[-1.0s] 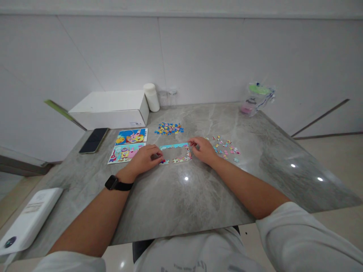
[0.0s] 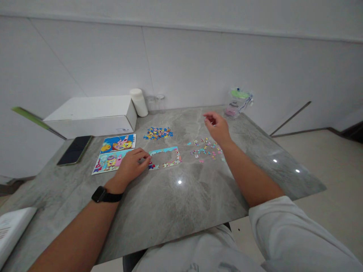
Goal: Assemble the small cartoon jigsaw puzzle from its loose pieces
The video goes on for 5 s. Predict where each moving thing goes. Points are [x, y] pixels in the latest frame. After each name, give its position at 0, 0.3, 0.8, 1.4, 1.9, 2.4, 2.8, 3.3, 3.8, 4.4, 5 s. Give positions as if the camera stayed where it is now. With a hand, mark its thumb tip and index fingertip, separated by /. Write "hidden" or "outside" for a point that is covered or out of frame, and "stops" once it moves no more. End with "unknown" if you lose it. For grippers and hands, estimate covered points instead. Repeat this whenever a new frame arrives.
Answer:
small jigsaw edge piece: hidden hidden hidden hidden hidden hidden [206, 140] [204, 136] [163, 146] [158, 156] [156, 156]
right hand: [205, 123]/[201, 119] [220, 135]/[217, 134] [223, 143]/[220, 141] [220, 141]/[214, 139] [218, 143]/[209, 139] [212, 143]/[207, 140] [208, 140]/[206, 140] [205, 137]/[204, 138] [163, 146]/[163, 145] [159, 157]/[159, 153] [160, 159]/[157, 154]

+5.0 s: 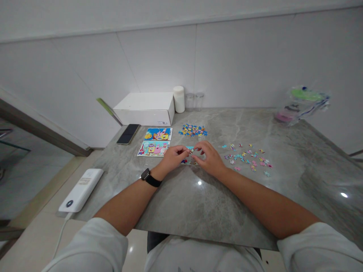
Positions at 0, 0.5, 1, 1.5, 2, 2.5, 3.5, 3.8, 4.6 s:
small jigsaw edge piece: [191, 152] [192, 152] [190, 163] stops
left hand: [190, 151]/[188, 157] [190, 154]/[191, 157] [187, 164]/[188, 163] [187, 164]/[189, 164] [188, 165]/[192, 165] [189, 165]/[193, 165] [182, 153]/[183, 152] stops
right hand: [194, 156]/[192, 150] [194, 154]/[191, 152] [193, 164]/[192, 164] [193, 165]/[192, 165] [199, 164]/[197, 162] [199, 164]/[198, 163] [219, 149]/[218, 147] [232, 145]/[231, 142] [237, 153]/[229, 151]

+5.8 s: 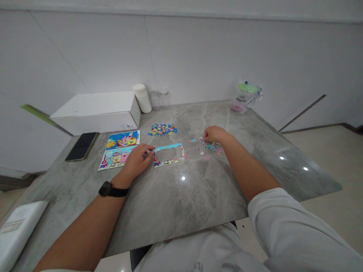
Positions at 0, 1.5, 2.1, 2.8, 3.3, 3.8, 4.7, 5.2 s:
small turquoise and red jigsaw piece: hidden hidden [208, 137] [163, 130] [154, 149] [153, 149] [155, 152] [155, 156]
left hand: [154, 153]/[155, 151] [154, 153]/[155, 151] [154, 153]/[155, 151] [152, 150]/[153, 151] [153, 150]/[152, 153] [151, 146]/[150, 152] [152, 151]/[152, 155] [151, 156]/[151, 156]
right hand: [205, 141]/[206, 140] [220, 133]/[219, 132] [210, 139]/[208, 138] [163, 131]/[161, 128] [157, 148]/[154, 139] [157, 147]/[157, 147] [159, 153]/[158, 153] [159, 156]/[159, 156]

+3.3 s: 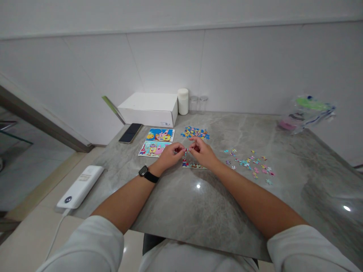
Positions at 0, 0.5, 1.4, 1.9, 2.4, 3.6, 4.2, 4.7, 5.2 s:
small turquoise and red jigsaw piece: [187, 150] [186, 149] [186, 152] [185, 156] stops
left hand: [186, 150]/[184, 153] [185, 146]/[182, 151] [184, 151]/[183, 154] [181, 155]/[181, 156] [183, 157]/[180, 157] stops
right hand: [189, 149]/[188, 141] [190, 149]/[189, 148] [189, 154]/[188, 154] [188, 157]/[187, 157] stops

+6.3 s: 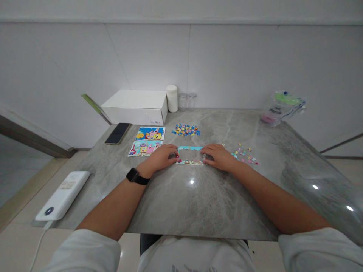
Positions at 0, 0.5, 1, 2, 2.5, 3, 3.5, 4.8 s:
left hand: [179, 160]/[179, 157] [182, 161]/[183, 153] [182, 160]/[180, 157] [181, 154]/[182, 153] [179, 153]/[182, 150] [179, 152]/[182, 149] [180, 151]/[183, 149] [176, 150]/[182, 149]
right hand: [204, 161]/[200, 155] [206, 162]/[203, 153] [206, 162]/[203, 152] [211, 155]/[206, 149] [215, 155]/[206, 147] [236, 138]/[233, 129] [233, 149]/[230, 147] [225, 151]/[223, 147]

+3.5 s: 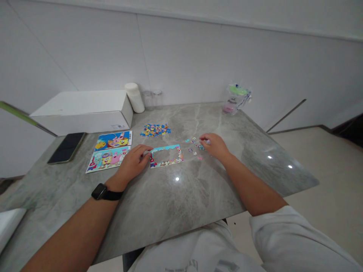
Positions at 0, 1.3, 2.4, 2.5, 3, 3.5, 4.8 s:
small pastel jigsaw piece: hidden hidden hidden hidden [191, 150] [192, 152] [179, 145]
right hand: [201, 140]/[199, 139] [196, 144]/[194, 140] [195, 148]/[192, 146] [194, 149]/[191, 146] [193, 152]/[191, 149] [194, 154]/[192, 152] [182, 145]/[179, 148]

